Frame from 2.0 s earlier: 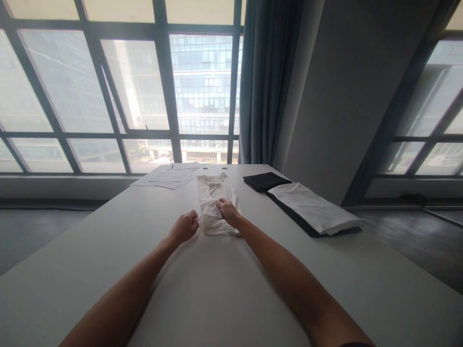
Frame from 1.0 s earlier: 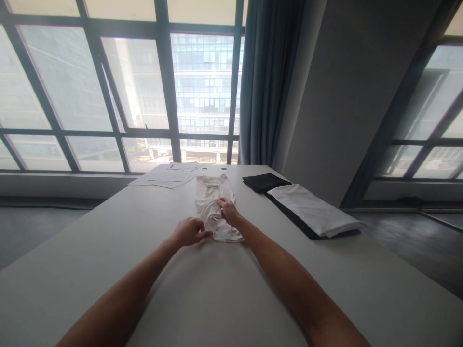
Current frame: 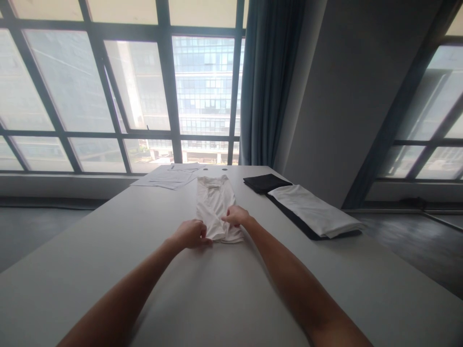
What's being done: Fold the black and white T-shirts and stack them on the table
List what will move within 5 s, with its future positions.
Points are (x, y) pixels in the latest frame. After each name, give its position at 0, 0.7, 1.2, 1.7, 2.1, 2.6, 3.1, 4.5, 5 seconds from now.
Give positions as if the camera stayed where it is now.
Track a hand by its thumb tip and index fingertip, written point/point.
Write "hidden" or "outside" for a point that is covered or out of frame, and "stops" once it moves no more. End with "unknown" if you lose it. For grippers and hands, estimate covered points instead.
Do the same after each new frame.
small cream-white T-shirt: (216, 206) (217, 208) (217, 211) (216, 207) (218, 210) (219, 218) (219, 216) (218, 217) (216, 211)
left hand: (211, 242)/(205, 239) (190, 232)/(202, 231) (199, 256)/(205, 240) (196, 231)/(197, 234) (201, 242)/(199, 236) (199, 212)/(198, 209) (202, 200)/(199, 196) (206, 246)/(208, 229) (205, 230)/(205, 229)
right hand: (221, 223)/(228, 223) (238, 235)/(237, 225) (249, 236)/(238, 232) (244, 221)/(242, 225) (246, 214)/(248, 222) (245, 199)/(241, 201) (242, 200)/(240, 199) (232, 223)/(232, 218) (240, 231)/(236, 229)

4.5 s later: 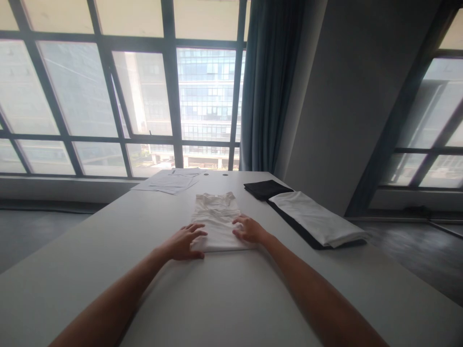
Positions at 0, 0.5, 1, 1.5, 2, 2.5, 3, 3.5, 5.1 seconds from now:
small cream-white T-shirt: (218, 223) (216, 217) (219, 213) (220, 223) (220, 227) (219, 226) (217, 224) (219, 223) hidden
left hand: (205, 253)/(208, 236) (204, 236)/(204, 235) (199, 225)/(197, 228) (196, 205)/(193, 210) (205, 210)/(203, 204) (214, 224)/(208, 214) (212, 218)/(203, 210) (220, 223)/(215, 216) (191, 219)/(189, 216)
right hand: (233, 230)/(232, 224) (240, 238)/(236, 236) (249, 223)/(246, 222) (242, 201)/(242, 199) (231, 204)/(237, 198) (223, 222)/(230, 213) (224, 218)/(232, 209) (221, 221)/(226, 213) unknown

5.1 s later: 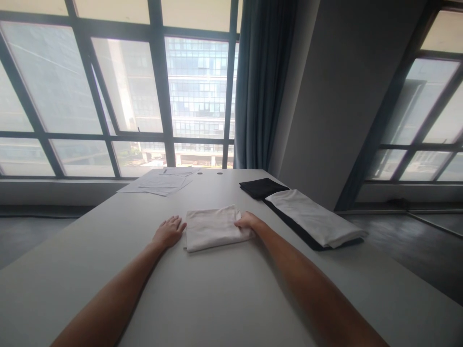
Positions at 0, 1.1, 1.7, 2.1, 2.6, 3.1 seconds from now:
small cream-white T-shirt: hidden (242, 185) (266, 184) stops
left hand: (185, 224)/(182, 219) (183, 225)/(182, 220) (183, 226)/(181, 220) (199, 215)/(197, 208) (205, 220)/(203, 213) (203, 233)/(199, 223)

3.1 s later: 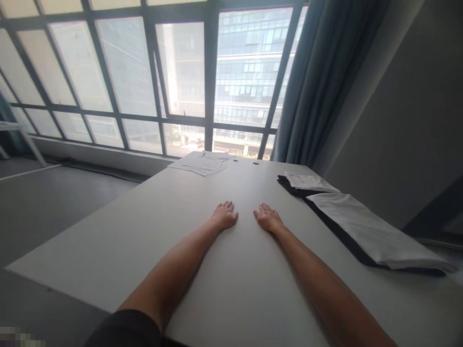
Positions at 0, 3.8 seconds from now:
left hand: (238, 214)/(234, 205) (223, 235)/(221, 227)
right hand: (255, 211)/(260, 205) (356, 235)/(362, 240)

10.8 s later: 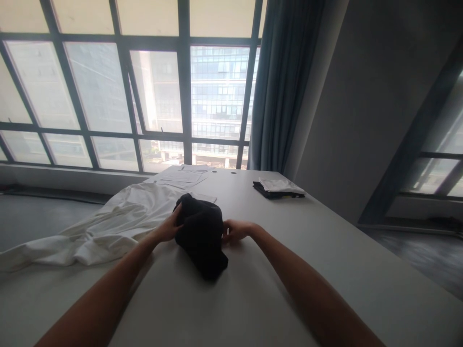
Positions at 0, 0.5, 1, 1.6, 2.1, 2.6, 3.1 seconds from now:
black T-shirt with pink lettering: (200, 234) (210, 226) (220, 217) (228, 211) (226, 218) (224, 222) (215, 222)

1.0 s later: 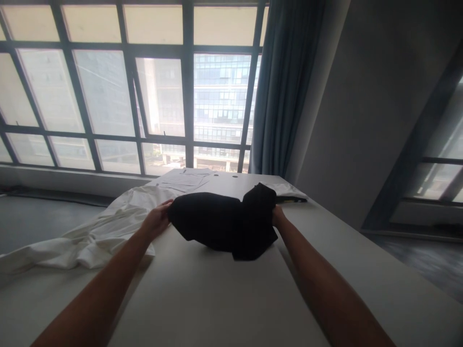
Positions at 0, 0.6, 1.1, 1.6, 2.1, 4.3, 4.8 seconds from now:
black T-shirt with pink lettering: (223, 222) (231, 215) (228, 222) (227, 226) (217, 227) (164, 206) (161, 201)
left hand: (172, 200)/(174, 197) (195, 219)/(195, 219) (156, 195)/(156, 197) (177, 220)/(164, 210) (189, 233)/(199, 231) unknown

